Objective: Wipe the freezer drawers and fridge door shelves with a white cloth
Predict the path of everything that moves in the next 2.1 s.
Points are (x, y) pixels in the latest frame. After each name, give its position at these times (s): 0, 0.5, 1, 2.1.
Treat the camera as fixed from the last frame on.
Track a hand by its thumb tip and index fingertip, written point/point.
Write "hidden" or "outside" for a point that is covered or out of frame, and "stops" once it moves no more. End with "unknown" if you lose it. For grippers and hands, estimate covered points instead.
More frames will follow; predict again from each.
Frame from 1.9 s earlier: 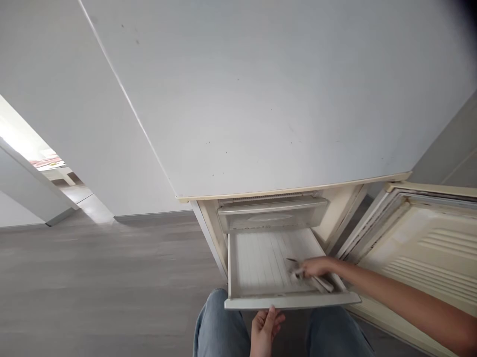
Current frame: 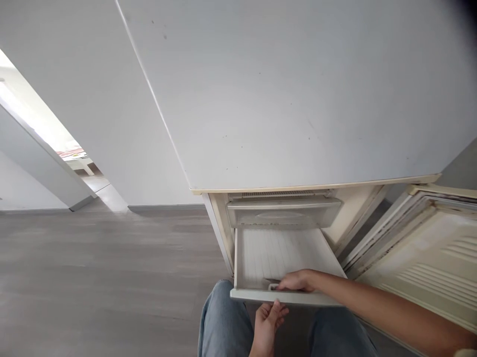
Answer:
white cloth: (273, 285) (275, 285) (328, 285) (264, 282)
right hand: (276, 291)/(280, 303) (266, 280)/(271, 294) (328, 288)/(323, 291) (278, 295)/(266, 284)

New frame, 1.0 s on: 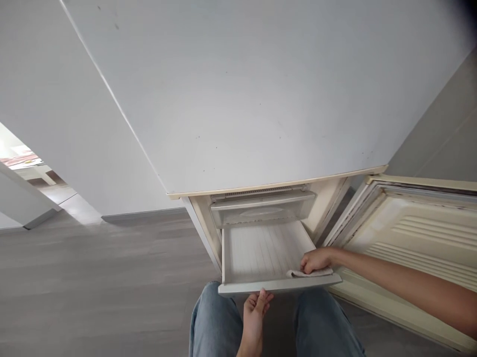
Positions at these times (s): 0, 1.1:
white cloth: (309, 273) (252, 280)
right hand: (309, 276)/(305, 279) (265, 291)/(253, 282)

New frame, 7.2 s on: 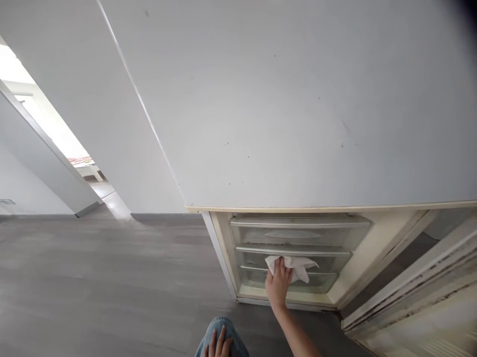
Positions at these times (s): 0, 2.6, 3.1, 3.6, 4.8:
white cloth: (293, 267) (266, 274) (249, 263) (302, 262) (335, 322)
right hand: (272, 267)/(276, 256) (256, 262)/(254, 255) (259, 253)/(261, 256) (321, 254)/(325, 257) (356, 332)/(360, 332)

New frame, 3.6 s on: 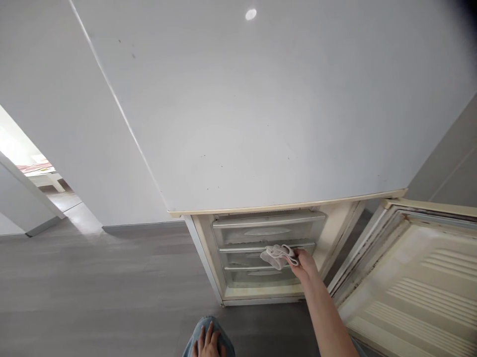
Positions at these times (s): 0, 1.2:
white cloth: (278, 257) (303, 304)
left hand: (216, 348)/(219, 335) (255, 270)/(259, 271)
right hand: (292, 247)/(295, 250) (318, 309)/(321, 308)

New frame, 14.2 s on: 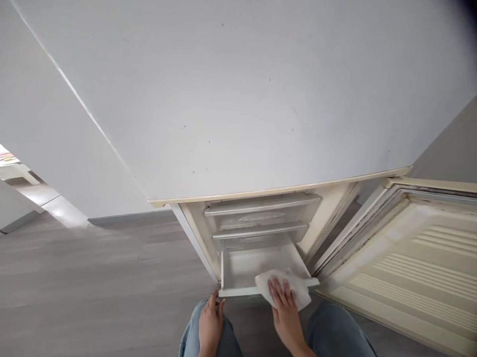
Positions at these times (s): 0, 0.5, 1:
white cloth: (283, 288) (227, 295) (301, 308)
right hand: (278, 303)/(268, 281) (221, 314)/(213, 297) (314, 305)/(310, 308)

